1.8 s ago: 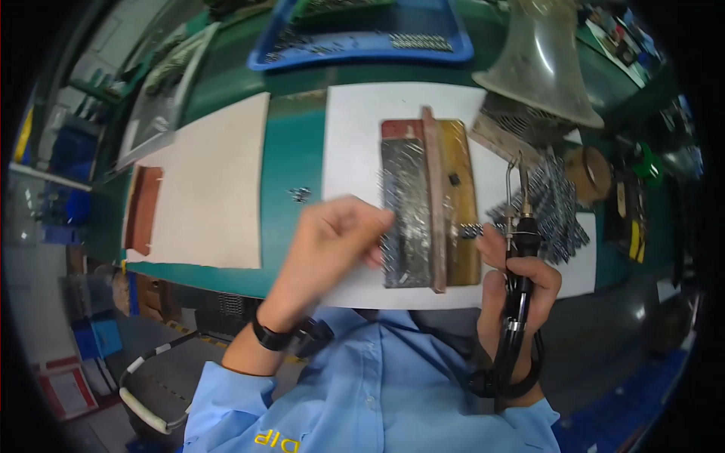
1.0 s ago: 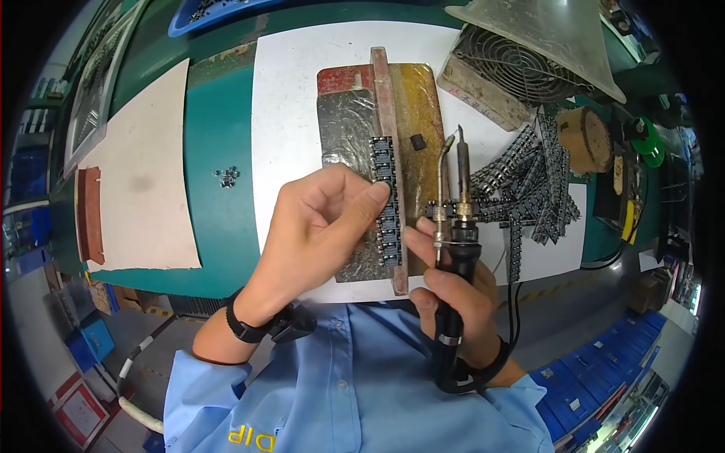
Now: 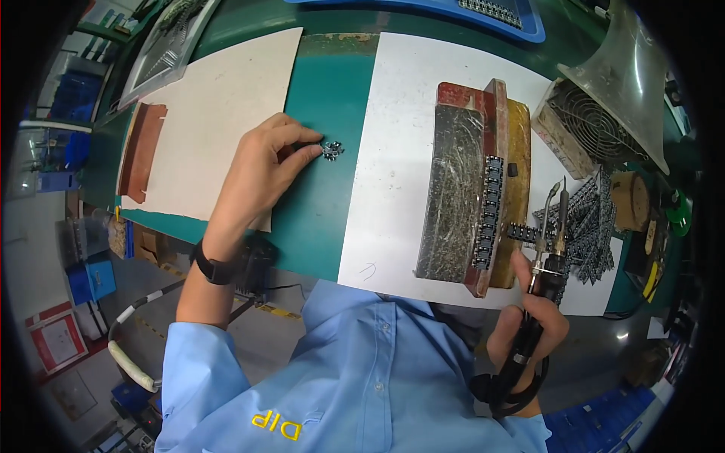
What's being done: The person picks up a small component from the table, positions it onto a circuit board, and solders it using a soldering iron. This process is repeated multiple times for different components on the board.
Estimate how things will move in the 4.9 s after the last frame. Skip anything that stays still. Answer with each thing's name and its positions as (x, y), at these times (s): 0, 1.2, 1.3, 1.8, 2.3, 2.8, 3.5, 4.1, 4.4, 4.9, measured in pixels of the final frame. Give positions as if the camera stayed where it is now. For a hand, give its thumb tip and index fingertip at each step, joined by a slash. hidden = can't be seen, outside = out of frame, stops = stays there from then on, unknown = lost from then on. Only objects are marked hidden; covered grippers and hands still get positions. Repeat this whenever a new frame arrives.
black soldering iron with solder feed tube: (548, 283) (539, 242) (541, 241) (537, 251) (560, 224) (561, 212) (558, 228) (539, 165) (554, 140) (544, 149)
small black component: hidden (490, 245) (492, 245) (503, 254) (507, 229) (516, 217) (512, 230) (491, 135) (494, 128) (492, 126)
left hand: (312, 149)/(314, 133) (484, 238)/(483, 246) (484, 238)/(483, 246) (496, 246)/(495, 256) (501, 228)/(503, 221) (505, 221)/(508, 209) (503, 232)/(504, 220) (484, 129)/(484, 137) (488, 122)/(488, 131) (488, 120)/(484, 130)
right hand: (508, 312)/(530, 299) (487, 262)/(507, 263) (491, 261)/(512, 261) (510, 275)/(524, 276) (514, 254)/(550, 238) (519, 240)/(553, 223) (518, 258)/(542, 249) (503, 184)/(520, 174) (536, 174)/(553, 140) (552, 163)/(563, 130)

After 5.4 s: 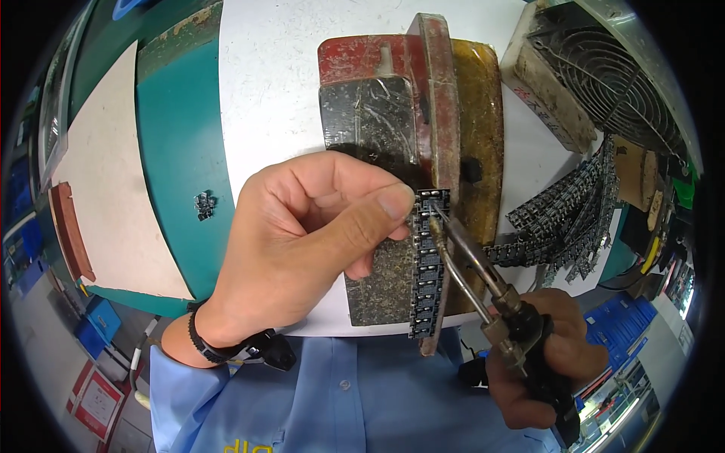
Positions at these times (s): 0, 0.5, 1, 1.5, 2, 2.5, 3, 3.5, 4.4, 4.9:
black soldering iron with solder feed tube: (523, 325) (508, 314) (513, 320) (498, 311) (650, 290) (639, 326) (515, 320) (516, 313) (525, 351) (473, 445)
small black component: (415, 197) (415, 200) (414, 199) (411, 199) (416, 202) (422, 205) (408, 201) (414, 201) (409, 211) (409, 211)
left hand: (398, 191)/(395, 205) (393, 193)/(387, 206) (383, 188)/(378, 205) (378, 192)/(374, 205) (469, 214)/(463, 221) (415, 210)/(422, 228) (388, 199)/(386, 210) (379, 198)/(374, 210) (377, 221)/(383, 228) (163, 310)/(160, 302)
right hand: (535, 366)/(587, 297) (511, 370)/(554, 297) (501, 393)/(537, 324) (501, 404)/(535, 332) (643, 326)/(657, 296) (627, 397)/(648, 335) (595, 366)/(621, 280) (593, 396)/(616, 314) (536, 433)/(582, 347) outside/(520, 441)

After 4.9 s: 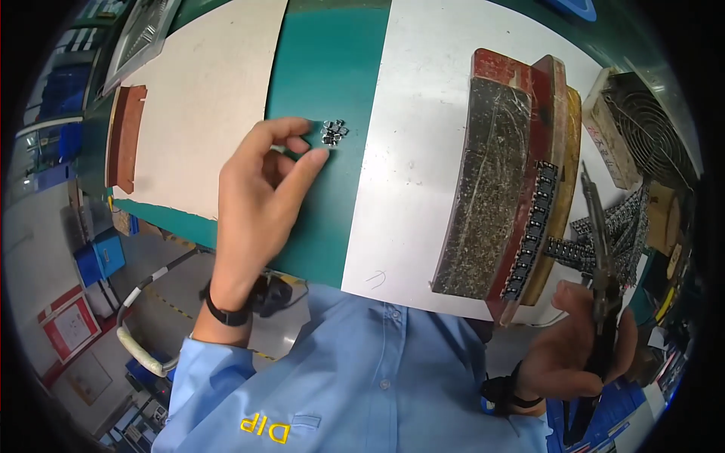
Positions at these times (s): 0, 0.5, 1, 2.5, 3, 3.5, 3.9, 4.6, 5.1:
black soldering iron with solder feed tube: (606, 300) (604, 327) (610, 328) (615, 285) (622, 308) (631, 271) (633, 211) (619, 205) (611, 222)
small black component: hidden hidden hidden (573, 325) (571, 332) (581, 286) (557, 157) (554, 146) (552, 144)
left hand: (325, 150)/(318, 146) (329, 137)/(311, 135) (383, 109)/(359, 108) (558, 325)/(566, 311) (546, 328)/(552, 321) (562, 278)/(561, 271) (554, 150)/(547, 158) (552, 139)/(543, 147) (550, 136)/(540, 147)
right hand: (597, 394)/(631, 299) (582, 420)/(624, 330) (580, 402)/(625, 328) (626, 358)/(648, 321) (612, 358)/(642, 321) (603, 292)/(635, 254) (619, 283)/(642, 213) (635, 272)/(639, 203) (628, 273)/(635, 214)

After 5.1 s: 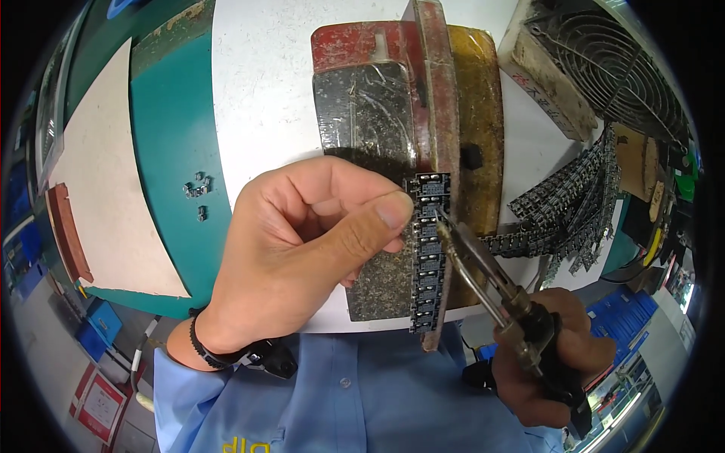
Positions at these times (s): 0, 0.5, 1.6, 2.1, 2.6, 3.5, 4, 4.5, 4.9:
black soldering iron with solder feed tube: (535, 324) (527, 327) (523, 327) (510, 325) (632, 305) (552, 356) (521, 323) (536, 317) (538, 329)
small black component: (413, 203) (408, 204) (408, 203) (397, 204) (401, 212) (410, 226) (407, 204) (398, 201) (403, 218)
left hand: (400, 198)/(392, 210) (391, 204)/(384, 211) (389, 202)/(383, 210) (379, 204)/(374, 213) (450, 210)/(444, 216) (379, 213)/(391, 225) (394, 203)/(387, 215) (385, 200)/(379, 208) (387, 215)/(381, 221)
right hand: (537, 414)/(586, 316) (535, 405)/(581, 321) (500, 397)/(554, 334) (516, 386)/(562, 333) (625, 359)/(649, 308) (599, 417)/(633, 335) (533, 393)/(581, 316) (550, 418)/(587, 323) (554, 426)/(576, 329)

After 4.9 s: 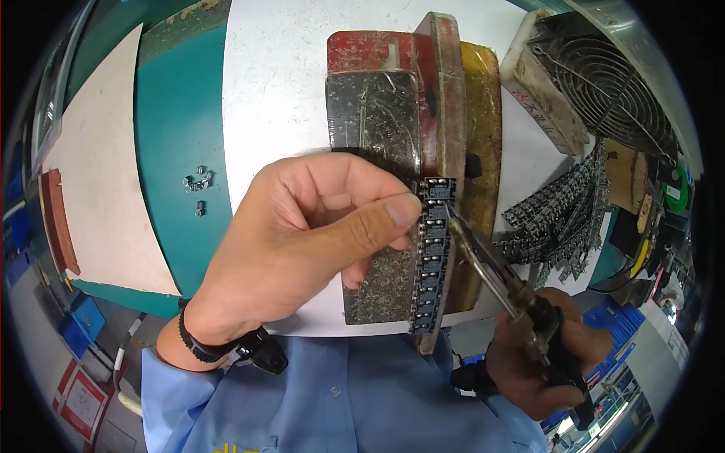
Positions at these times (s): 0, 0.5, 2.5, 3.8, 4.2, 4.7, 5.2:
black soldering iron with solder feed tube: (542, 317) (529, 416) outside outside outside (496, 437) (575, 320)
small black component: hidden hidden outside outside outside (399, 422) (427, 238)
left hand: (407, 204)/(397, 212) (245, 346)/(249, 336) outside outside outside (377, 426)/(384, 413) (414, 234)/(405, 236)
right hand: (566, 407)/(577, 316) outside/(550, 410) outside outside outside (414, 441)/outside (508, 395)/(562, 321)

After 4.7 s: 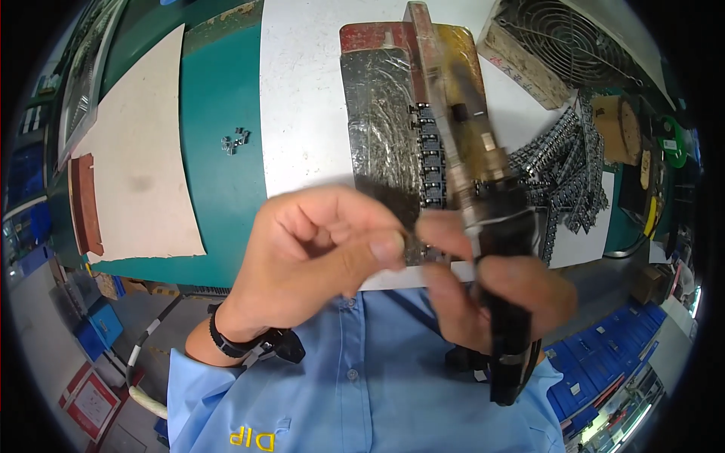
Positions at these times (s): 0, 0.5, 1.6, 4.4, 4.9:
black soldering iron with solder feed tube: (502, 221) (531, 127) (521, 168) (491, 169) (592, 192)
small black component: (406, 239) (411, 112) (412, 111) hidden hidden
left hand: (383, 238)/(390, 232) (400, 105)/(397, 115) (405, 104)/(398, 116) unknown
right hand: (427, 283)/(486, 251) (502, 198)/(520, 129) (548, 222)/(548, 155) (520, 205)/(522, 146) (615, 220)/(611, 180)

